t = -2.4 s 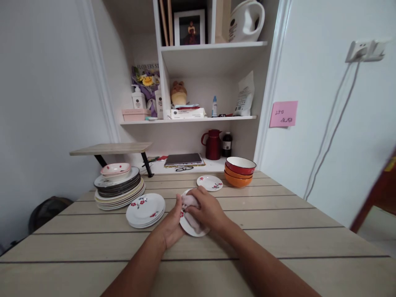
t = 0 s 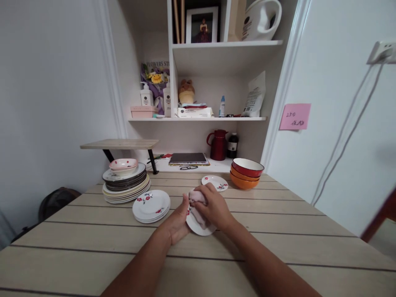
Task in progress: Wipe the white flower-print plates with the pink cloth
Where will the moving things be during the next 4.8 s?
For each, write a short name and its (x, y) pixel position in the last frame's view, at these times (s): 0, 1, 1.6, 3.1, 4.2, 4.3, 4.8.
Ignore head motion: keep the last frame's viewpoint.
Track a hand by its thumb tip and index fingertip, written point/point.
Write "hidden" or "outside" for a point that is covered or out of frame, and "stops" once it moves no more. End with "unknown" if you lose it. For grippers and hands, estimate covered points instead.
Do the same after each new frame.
pink cloth: (197, 205) (207, 205) (201, 202) (197, 207) (198, 202) (195, 203) (207, 213)
left hand: (187, 194)/(207, 199) (190, 196)/(202, 195) (193, 199)/(202, 197) (193, 198)/(203, 199) (180, 193)/(202, 194) (178, 192)/(201, 192) (186, 194)/(209, 197)
right hand: (195, 203)/(194, 195) (205, 202)/(207, 195) (199, 200)/(199, 190) (194, 204)/(194, 196) (196, 202)/(196, 187) (193, 206)/(193, 187) (202, 193)/(198, 179)

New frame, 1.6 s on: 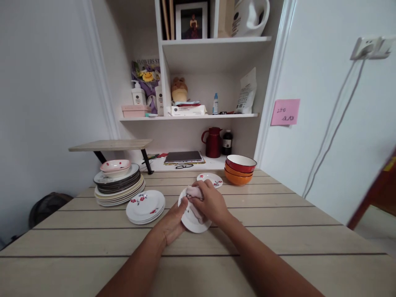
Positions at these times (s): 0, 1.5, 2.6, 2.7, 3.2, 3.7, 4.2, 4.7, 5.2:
white flower-print plate: (195, 210) (194, 210) (193, 209) (190, 208) (200, 217) (203, 220) (189, 208) (195, 215) (195, 216)
pink cloth: (195, 200) (191, 205) (192, 201) (189, 202) (201, 211) (196, 223) (185, 208) (194, 208) (195, 212)
left hand: (187, 197)/(197, 195) (187, 197)/(197, 197) (174, 193)/(196, 192) (171, 192)/(195, 191) (180, 193)/(204, 195) (178, 193)/(203, 196) (173, 190)/(192, 188) (194, 204)/(200, 200) (197, 211)/(198, 202)
right hand: (194, 199)/(194, 189) (189, 203)/(188, 195) (190, 201)/(191, 185) (187, 205)/(187, 186) (196, 191)/(192, 177) (180, 205)/(176, 187) (179, 211)/(176, 190) (191, 201)/(189, 182) (199, 188)/(195, 178)

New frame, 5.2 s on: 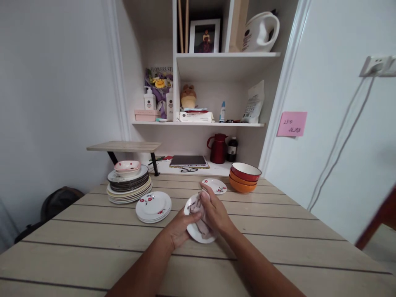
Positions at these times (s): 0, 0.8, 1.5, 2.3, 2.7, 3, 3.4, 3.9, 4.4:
white flower-print plate: (201, 219) (193, 207) (192, 210) (195, 210) (195, 211) (199, 205) (195, 208) (198, 207) (194, 212)
pink cloth: (201, 215) (194, 213) (195, 208) (197, 200) (199, 200) (198, 204) (203, 213) (193, 203) (189, 199)
left hand: (204, 214)/(204, 206) (189, 200)/(197, 201) (192, 211)/(194, 198) (183, 201)/(183, 186) (192, 202)/(197, 189) (194, 207)/(195, 203) (203, 214)/(206, 212) (192, 209)/(194, 206) (188, 203)/(188, 200)
right hand: (206, 192)/(202, 183) (198, 211)/(197, 194) (200, 210)/(198, 196) (203, 196)/(192, 198) (203, 196)/(193, 196) (210, 192)/(196, 195) (207, 193)/(197, 200) (209, 192)/(195, 197) (203, 195)/(191, 200)

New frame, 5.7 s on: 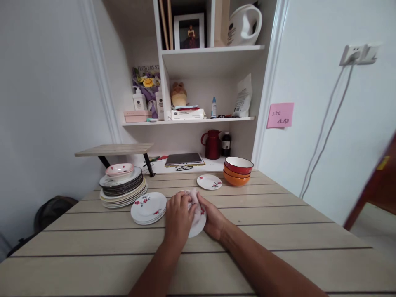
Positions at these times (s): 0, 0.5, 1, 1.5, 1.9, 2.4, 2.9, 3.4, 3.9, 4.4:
white flower-print plate: (189, 214) (186, 216) (185, 217) (187, 209) (182, 215) (186, 210) (187, 208) (191, 203) stops
pink cloth: (193, 205) (194, 209) (183, 198) (197, 204) (181, 196) (191, 197) (196, 200) (202, 202) (197, 199) (200, 202)
left hand: (193, 205)/(191, 201) (193, 205)/(193, 202) (185, 200)/(184, 198) (199, 214)/(199, 200) (180, 201)/(182, 190) (186, 204)/(191, 190) (189, 203)/(193, 189) (194, 204)/(200, 190) (192, 204)/(198, 190) (193, 207)/(201, 194)
right hand: (197, 193)/(186, 199) (196, 194)/(186, 200) (193, 196)/(182, 202) (200, 190)/(185, 197) (194, 195)/(180, 198) (197, 193)/(184, 195) (199, 191)/(185, 193) (202, 189)/(188, 191) stops

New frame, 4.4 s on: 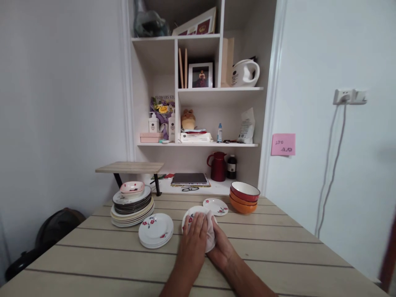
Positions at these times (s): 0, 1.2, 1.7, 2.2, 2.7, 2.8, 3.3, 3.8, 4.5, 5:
white flower-print plate: (199, 229) (198, 229) (203, 229) (202, 228) (201, 227) (201, 228) (209, 223) (207, 223) (209, 221) (197, 237)
pink cloth: (208, 229) (204, 221) (199, 222) (211, 229) (200, 218) (202, 220) (196, 217) (204, 226) (209, 242) (199, 226)
left hand: (201, 235)/(209, 220) (196, 229)/(208, 215) (194, 229)/(205, 216) (205, 242)/(217, 224) (194, 228)/(203, 210) (196, 228)/(205, 211) (200, 231)/(212, 222) (203, 236)/(213, 221) (204, 239)/(210, 220) (195, 228)/(198, 210)
right hand: (211, 216)/(197, 216) (211, 213)/(198, 212) (216, 212)/(200, 214) (214, 213)/(200, 216) (212, 213)/(198, 212) (212, 212)/(198, 211) (218, 209)/(204, 211) (215, 212)/(202, 213) (221, 209)/(204, 212) (205, 217)/(191, 220)

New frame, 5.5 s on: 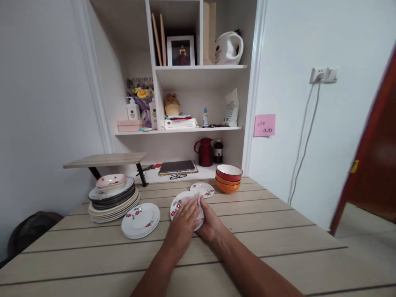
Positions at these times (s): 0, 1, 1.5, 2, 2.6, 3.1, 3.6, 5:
white flower-print plate: (187, 212) (197, 204) (185, 217) (195, 206) (194, 207) (183, 218) (185, 214) (193, 209)
pink cloth: (196, 209) (200, 212) (192, 209) (199, 215) (182, 204) (178, 203) (180, 203) (191, 213)
left hand: (195, 219)/(201, 206) (193, 224)/(201, 207) (192, 221)/(196, 202) (194, 226)/(204, 209) (180, 213)/(184, 195) (181, 211)/(181, 196) (183, 209)/(185, 195) (190, 222)/(193, 204)
right hand: (200, 194)/(184, 200) (206, 190)/(190, 196) (195, 198)/(182, 203) (205, 190)/(190, 197) (202, 192)/(189, 195) (192, 199)/(180, 202) (195, 197)/(182, 200) (202, 193)/(187, 198)

